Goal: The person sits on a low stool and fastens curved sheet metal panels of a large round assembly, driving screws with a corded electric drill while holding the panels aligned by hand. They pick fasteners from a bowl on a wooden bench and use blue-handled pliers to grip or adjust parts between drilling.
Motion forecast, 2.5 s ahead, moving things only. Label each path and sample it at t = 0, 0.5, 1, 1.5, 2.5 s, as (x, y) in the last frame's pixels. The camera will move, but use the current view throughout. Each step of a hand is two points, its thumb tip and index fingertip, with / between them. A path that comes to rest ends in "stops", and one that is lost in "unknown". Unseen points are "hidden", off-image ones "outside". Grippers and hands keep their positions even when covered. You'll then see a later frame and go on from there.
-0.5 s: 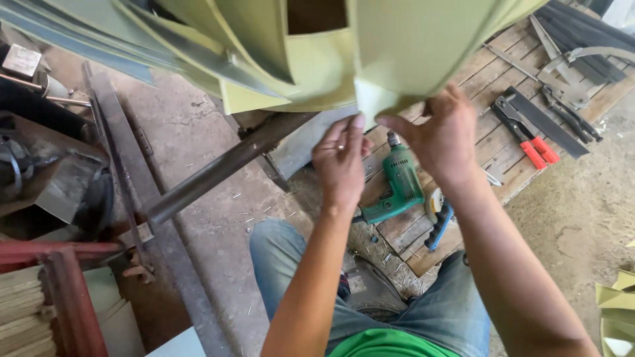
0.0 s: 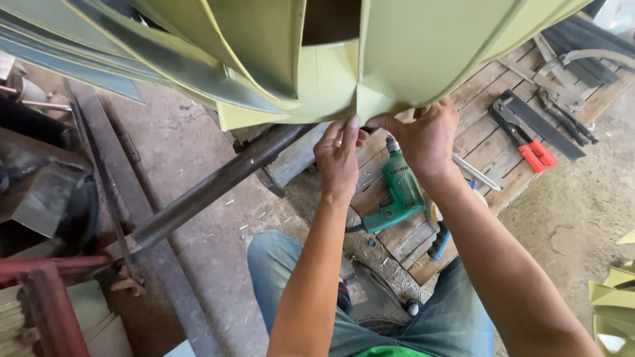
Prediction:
green corded electric drill: (400, 190) (400, 190) (400, 190) (400, 190) (432, 192)
curved pale green sheet metal panel: (425, 52) (438, 53) (447, 54) (441, 55) (376, 56)
left hand: (354, 120)/(360, 121) (345, 116)/(360, 116) (351, 116)/(362, 107) (368, 115)/(366, 112) (363, 108)/(361, 127)
right hand: (369, 121)/(398, 98) (371, 111)/(408, 96) (372, 114)/(401, 100) (379, 122)/(417, 97) (410, 199)/(405, 204)

